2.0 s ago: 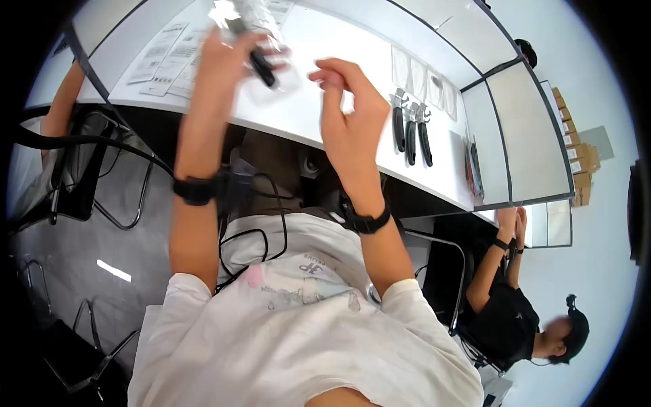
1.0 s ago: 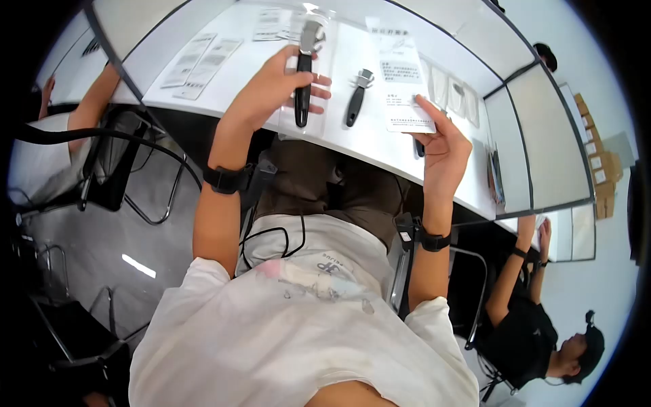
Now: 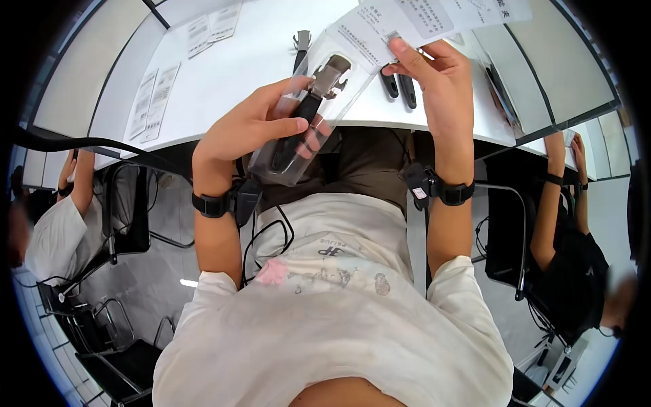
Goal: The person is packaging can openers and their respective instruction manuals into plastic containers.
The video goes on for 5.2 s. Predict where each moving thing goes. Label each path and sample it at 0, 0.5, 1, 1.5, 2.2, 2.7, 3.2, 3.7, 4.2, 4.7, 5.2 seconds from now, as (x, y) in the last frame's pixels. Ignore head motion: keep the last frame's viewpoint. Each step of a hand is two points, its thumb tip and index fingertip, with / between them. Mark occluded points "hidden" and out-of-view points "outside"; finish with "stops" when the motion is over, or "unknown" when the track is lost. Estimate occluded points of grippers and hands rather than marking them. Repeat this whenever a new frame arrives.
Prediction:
black-handled can opener: (308, 109) (309, 112) (326, 136) hidden hidden hidden hidden hidden hidden hidden hidden
clear plastic blister tray: (310, 110) (312, 115) (329, 140) (342, 136) hidden hidden hidden hidden hidden hidden hidden
printed instruction card: (427, 18) (417, 28) (424, 57) (342, 134) hidden hidden hidden hidden hidden hidden hidden
black-handled can opener: (301, 55) (301, 55) (301, 55) (301, 55) (301, 55) (301, 55) (301, 55) (297, 63) (299, 67) (292, 68) (296, 61)
clear plastic blister tray: (371, 14) (371, 14) (371, 14) (371, 14) (371, 14) (371, 14) (371, 14) (371, 14) (376, 9) (285, 19) (286, 52)
printed instruction card: (160, 102) (160, 102) (160, 102) (160, 102) (160, 102) (160, 102) (154, 121) (212, 75) (233, 77) stops
left hand: (307, 118)/(322, 84) (307, 121)/(325, 87) (336, 137)/(356, 105) (364, 129)/(360, 93) (300, 62)/(350, 71) (320, 72)/(353, 86) (177, 81)/(164, 81) (214, 93)/(204, 87) (274, 80)/(270, 64) (270, 89)/(265, 86) (267, 92)/(265, 89)
right hand: (393, 41)/(392, 37) (390, 62)/(389, 57) (473, 30)/(495, 15) (404, 64)/(398, 58) (614, 173)/(606, 166) (544, 135)/(538, 136) (578, 116)/(575, 94) (292, 97)/(295, 71) (361, 8)/(367, 1) (320, 22)/(299, 19) (321, 68)/(315, 46)

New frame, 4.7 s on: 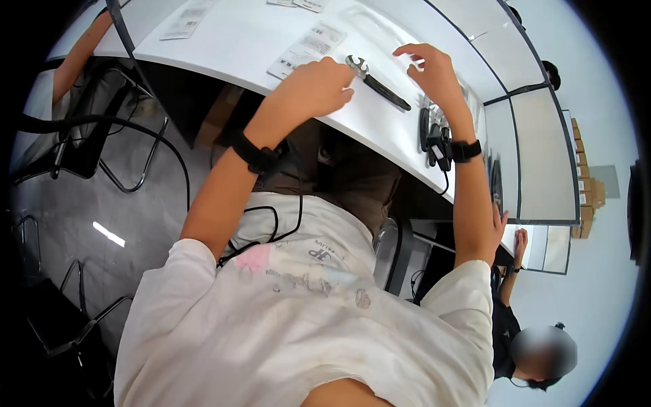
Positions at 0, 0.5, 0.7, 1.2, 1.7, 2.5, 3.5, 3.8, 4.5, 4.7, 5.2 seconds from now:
black-handled can opener: (377, 85) (378, 80) (388, 66) (381, 92) (393, 111) (285, 30) (364, 118) stops
clear plastic blister tray: (384, 39) (368, 65) (384, 59) (380, 90) (386, 109) (291, 47) (362, 119) stops
printed instruction card: (307, 50) (307, 50) (307, 50) (307, 50) (307, 50) (294, 96) (471, 123) (465, 130) (463, 131) (455, 133) (458, 135)
left hand: (348, 88)/(341, 81) (342, 88)/(337, 83) (349, 92)/(342, 88) (389, 73)/(387, 84) (398, 94)/(399, 95) outside (377, 116)/(377, 106) (374, 118)/(376, 108) (371, 122)/(375, 114) (368, 122)/(371, 116) (374, 119)/(379, 104)
right hand: (412, 64)/(400, 49) (386, 96)/(394, 78) (392, 85)/(403, 73) (382, 105)/(378, 99) (388, 120)/(376, 122) (310, 117)/(301, 103) (512, 156)/(526, 145) (510, 158)/(524, 147) (506, 157)/(521, 145) (502, 156)/(515, 142) (500, 158)/(513, 143)

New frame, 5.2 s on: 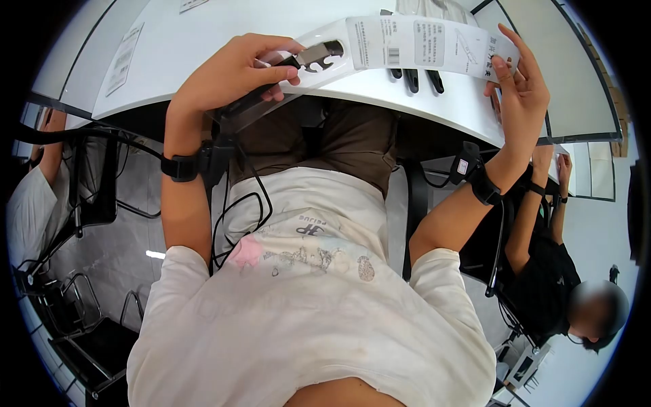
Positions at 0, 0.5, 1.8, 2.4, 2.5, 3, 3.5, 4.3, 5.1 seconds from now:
black-handled can opener: (281, 74) (293, 118) hidden hidden hidden hidden hidden hidden hidden
clear plastic blister tray: (291, 76) (298, 118) (394, 53) (625, 213) (620, 215) hidden hidden hidden hidden
printed instruction card: (429, 44) (382, 66) (395, 52) (625, 216) (619, 217) hidden hidden hidden hidden
black-handled can opener: (396, 73) (396, 73) (396, 73) (396, 73) (396, 73) (396, 73) (396, 73) (396, 73) (385, 37)
clear plastic blister tray: (410, 1) (410, 1) (410, 1) (410, 1) (410, 1) (410, 1) (410, 1) outside (285, 50)
left hand: (293, 67)/(303, 47) (324, 118)/(350, 64) (323, 57)/(326, 30) (314, 26)/(343, 25) (322, 33)/(347, 32) (338, 49)/(354, 55) (315, 39)/(330, 45) (274, 22)/(291, 20) (294, 26)/(298, 21)
right hand: (490, 55)/(501, 30) (439, 37)/outside (469, 57)/(468, 43) (609, 222)/(613, 212) (596, 217)/(599, 207) (531, 141)/(527, 140) (511, 3)/outside outside (385, 51)/(397, 45)

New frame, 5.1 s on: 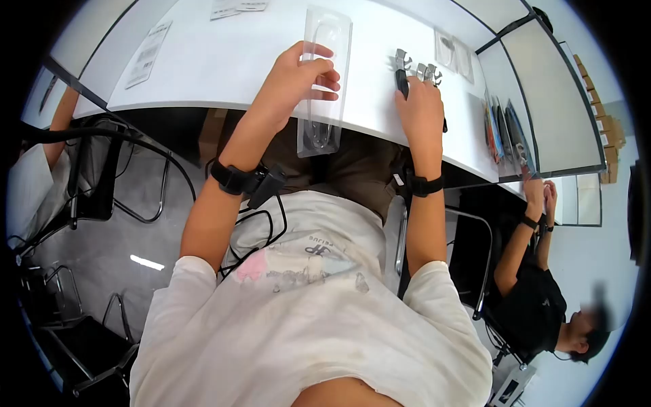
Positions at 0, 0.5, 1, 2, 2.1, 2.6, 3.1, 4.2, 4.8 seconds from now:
black-handled can opener: (402, 77) (394, 69) (262, 59) (186, 53) (201, 48) (317, 92) (339, 116) (349, 133) (361, 161)
clear plastic blister tray: (323, 81) (332, 101) (270, 62) (197, 59) (209, 54) (320, 92) (339, 116) (350, 139) (365, 157)
printed instruction card: (252, 5) (252, 5) (252, 5) (296, 83) (304, 88) (449, 52) (461, 81) (456, 101) (442, 113)
left hand: (332, 60)/(333, 54) (341, 59)/(341, 70) (258, 31)/(264, 26) (168, 26)/(184, 23) (193, 21)/(210, 18) (339, 78)/(347, 61) (355, 110)/(371, 93) (368, 129)/(386, 110) (402, 135)/(402, 120)
right hand: (400, 91)/(411, 86) (405, 81)/(407, 77) (321, 62)/(316, 36) (324, 128)/(317, 111) (359, 114)/(343, 107) (516, 86)/(508, 68) (517, 90)/(544, 76) (503, 99)/(522, 78) (476, 82)/(493, 52)

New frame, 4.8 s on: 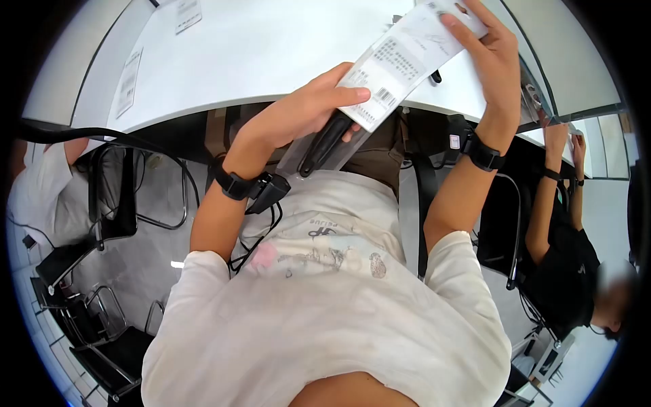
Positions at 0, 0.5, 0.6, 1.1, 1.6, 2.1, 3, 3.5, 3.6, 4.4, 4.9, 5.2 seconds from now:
clear plastic blister tray: (338, 127) (339, 102) (345, 95) (383, 46) (389, 49) (397, 58) hidden hidden hidden hidden hidden hidden
printed instruction card: (409, 57) (341, 102) (348, 94) (388, 44) (391, 49) (398, 59) hidden hidden hidden hidden hidden hidden
pair of black-handled can openers: (434, 77) (434, 77) (434, 77) (434, 77) (434, 77) (434, 77) (434, 77) (434, 77) (434, 77) (434, 77) (398, 35) (393, 44)
stack of packaged can openers with colourful cards: (531, 94) (531, 94) (531, 94) (531, 94) (531, 94) (531, 94) (531, 94) (502, 67) (496, 51) (449, 22) (432, 10) (432, 18)
left hand: (366, 93)/(374, 77) (357, 86)/(357, 58) (352, 93)/(351, 59) (316, 60)/(318, 42) (314, 55)/(319, 30) (272, 30)/outside (258, 23)/(327, 27) (257, 29)/(324, 37) (260, 32)/(325, 41) (314, 64)/(342, 69) (424, 81)/(432, 61) (424, 94)/(428, 75)
right hand: (441, 13)/outside (371, 46)/(353, 21) (387, 40)/(371, 8) (475, 29)/(463, 7) (474, 54)/(472, 37) (473, 69)/(465, 36) (537, 119)/(535, 108) (484, 68)/(521, 56) (484, 80)/(508, 64) (455, 69)/(465, 46) (436, 56)/(452, 43) (440, 67)/(455, 57)

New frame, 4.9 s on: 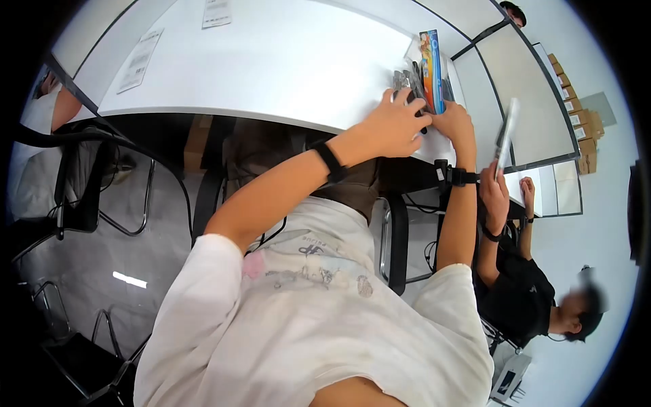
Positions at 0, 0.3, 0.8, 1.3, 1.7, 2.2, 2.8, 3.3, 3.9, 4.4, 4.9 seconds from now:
pair of black-handled can openers: (405, 92) (397, 97) (327, 76) (363, 105) (379, 104) (393, 90) stops
stack of packaged can openers with colourful cards: (431, 73) (431, 81) (377, 53) (321, 21) (307, 19) (295, 19) (303, 37) (302, 40) (316, 39) (315, 41) (297, 34)
printed instruction card: hidden hidden hidden hidden hidden (291, 4) (261, 17) (193, 58) (188, 66) stops
printed instruction card: hidden hidden hidden hidden hidden hidden (298, 34) (298, 34) (299, 38) (297, 39) (197, 50)
left hand: (417, 133)/(426, 118) (412, 143)/(418, 127) (348, 114)/(344, 97) (337, 139)/(359, 130) (380, 129)/(389, 109) (286, 4)/(263, 1) (250, 18)/(251, 19) (181, 55)/(170, 58) (288, 57)/(287, 40) (279, 59)/(287, 53) (173, 78)/(182, 60)
right hand: (424, 112)/(438, 102) (428, 122)/(439, 115) (383, 94)/(398, 79) (330, 43)/(342, 42) (310, 45)/(321, 35) (278, 46)/(304, 43) (336, 42)/(341, 32) (316, 38)/(335, 26) (339, 64)/(343, 60) (345, 68)/(343, 67) (310, 44)/(307, 23)

